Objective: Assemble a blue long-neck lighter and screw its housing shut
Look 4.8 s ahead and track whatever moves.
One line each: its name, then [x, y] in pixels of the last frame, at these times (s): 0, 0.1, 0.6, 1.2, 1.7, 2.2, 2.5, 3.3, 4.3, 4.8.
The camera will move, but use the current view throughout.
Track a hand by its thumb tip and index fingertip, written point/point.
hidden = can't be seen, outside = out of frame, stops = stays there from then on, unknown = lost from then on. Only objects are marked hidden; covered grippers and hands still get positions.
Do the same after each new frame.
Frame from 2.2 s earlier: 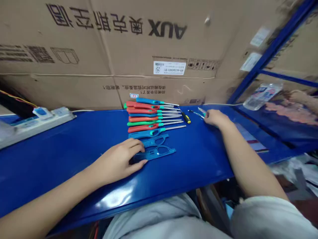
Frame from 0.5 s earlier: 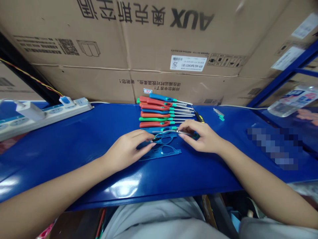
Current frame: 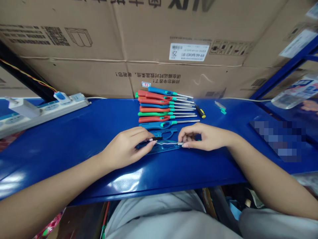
left hand: [154, 142]/[154, 141] [155, 142]/[155, 141] [157, 145]/[159, 145] [155, 146]/[160, 144] stops
right hand: [183, 147]/[180, 145] [184, 149]/[182, 148] [183, 149]/[182, 150] [184, 146]/[183, 146] [183, 148]/[185, 150] [184, 147]/[184, 146] [178, 149]/[174, 146] [174, 150]/[173, 147] [173, 145]/[174, 147] [177, 148]/[174, 149]

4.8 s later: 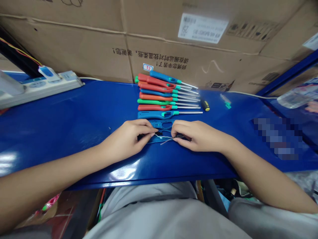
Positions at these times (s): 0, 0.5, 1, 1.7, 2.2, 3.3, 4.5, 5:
left hand: [155, 134]/[162, 134] [156, 133]/[161, 134] [152, 136]/[160, 137] [155, 145]/[163, 135] [156, 148]/[166, 137] [157, 145]/[161, 142] [154, 145]/[162, 136] [150, 145]/[164, 142]
right hand: [177, 140]/[174, 140] [177, 141]/[174, 140] [177, 141]/[174, 141] [170, 140]/[172, 137] [168, 138]/[169, 139] [167, 139]/[170, 138] [173, 146]/[173, 145] [172, 144]/[178, 145]

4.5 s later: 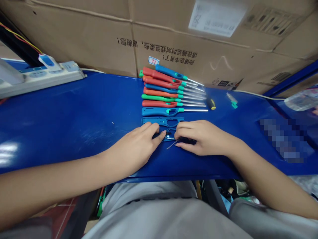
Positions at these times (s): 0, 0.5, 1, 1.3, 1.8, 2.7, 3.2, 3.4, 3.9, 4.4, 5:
small green plastic trigger: [235, 106] [235, 106] [235, 106] [235, 106] [235, 106] [235, 106] [235, 106] [235, 105] [235, 104] [217, 92] [175, 132]
left hand: [159, 142]/[167, 133] [154, 142]/[168, 139] [155, 143]/[168, 140] [154, 144]/[167, 141] [156, 145]/[167, 140] [152, 144]/[166, 140] [153, 140]/[169, 140] [154, 139]/[168, 139] [159, 140]/[167, 137] [155, 142]/[169, 135] [162, 139]/[167, 130]
right hand: [179, 144]/[177, 143] [177, 142]/[183, 143] [177, 141]/[176, 139] [177, 140]/[176, 139] [176, 139]/[173, 140] [177, 140]/[172, 140] [183, 129]/[191, 133] [213, 96]/[213, 95] [233, 106]/[238, 108] [219, 98]/[219, 99] [183, 133]/[182, 136]

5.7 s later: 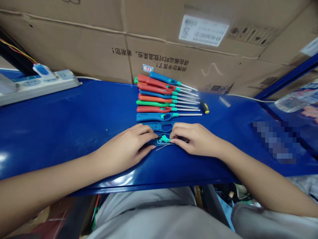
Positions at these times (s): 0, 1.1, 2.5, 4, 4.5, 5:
right hand: [172, 141]/[172, 142] [169, 141]/[171, 143] [171, 141]/[172, 144] [169, 143]/[169, 145] [170, 142]/[168, 145] [171, 144]/[165, 141]

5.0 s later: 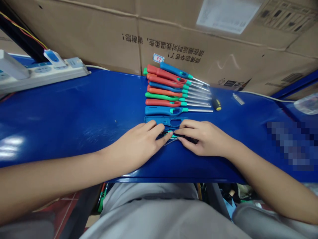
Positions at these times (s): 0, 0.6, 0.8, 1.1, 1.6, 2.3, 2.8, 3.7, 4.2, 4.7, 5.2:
left hand: [160, 141]/[170, 134] [159, 141]/[169, 135] [162, 141]/[166, 137] [160, 141]/[167, 140] [157, 144]/[164, 141] [158, 144]/[164, 141] unknown
right hand: [180, 139]/[174, 136] [185, 140]/[182, 141] [185, 141]/[181, 141] [184, 142]/[184, 141] [183, 141]/[181, 141] [184, 143]/[179, 142] [185, 147]/[176, 141] [188, 153]/[176, 144] [186, 150]/[177, 146] [227, 92]/[223, 88] [236, 101]/[235, 100]

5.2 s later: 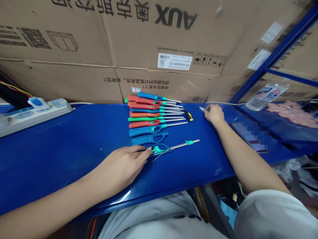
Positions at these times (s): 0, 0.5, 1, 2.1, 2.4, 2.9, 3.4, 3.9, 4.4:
small clear gas tank: [204, 110] [175, 111] [147, 141] [146, 144] [146, 145] [146, 145] [144, 146] stops
left hand: [145, 158]/[152, 152] [152, 149]/[153, 133] [154, 147]/[158, 141] [151, 148]/[149, 146] [151, 148]/[148, 149] [151, 149]/[148, 149] [150, 149]/[148, 147] [150, 149]/[150, 147] [151, 150]/[153, 147]
right hand: [204, 111]/[204, 111] [172, 114]/[175, 114] [151, 148]/[151, 145] [160, 156]/[157, 153] [159, 156]/[159, 156] [159, 153]/[160, 154] [154, 143]/[156, 146] stops

